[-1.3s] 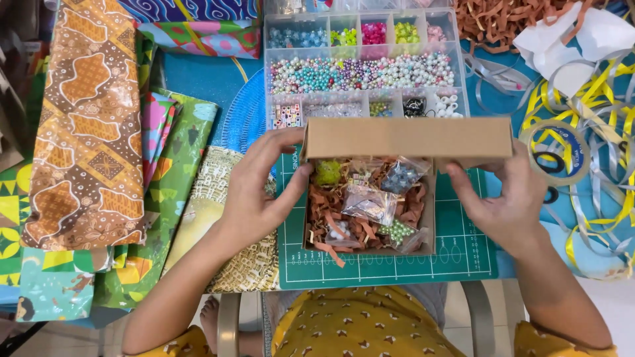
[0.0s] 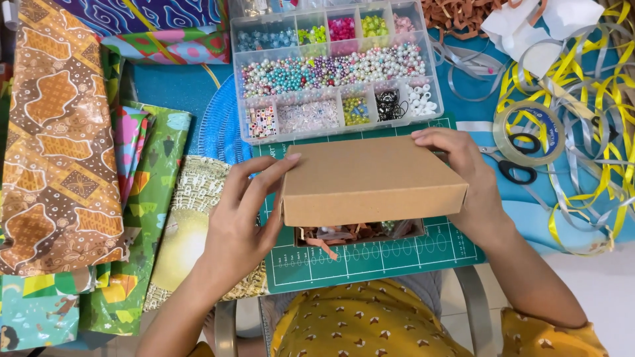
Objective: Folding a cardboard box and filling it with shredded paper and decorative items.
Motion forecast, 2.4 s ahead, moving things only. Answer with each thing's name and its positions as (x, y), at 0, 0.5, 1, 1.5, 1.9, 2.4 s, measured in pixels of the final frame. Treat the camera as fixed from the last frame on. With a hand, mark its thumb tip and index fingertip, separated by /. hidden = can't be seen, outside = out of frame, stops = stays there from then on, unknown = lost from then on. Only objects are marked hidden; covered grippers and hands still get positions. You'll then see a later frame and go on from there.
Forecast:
left hand: (280, 189)/(293, 159) (281, 203)/(287, 170) (306, 257)/(275, 228) (308, 239)/(299, 227) (310, 232)/(307, 226) (327, 246)/(312, 224)
right hand: (413, 176)/(424, 141) (413, 196)/(427, 148) (420, 247)/(453, 214) (423, 230)/(448, 207) (420, 227)/(433, 214) (420, 233)/(429, 212)

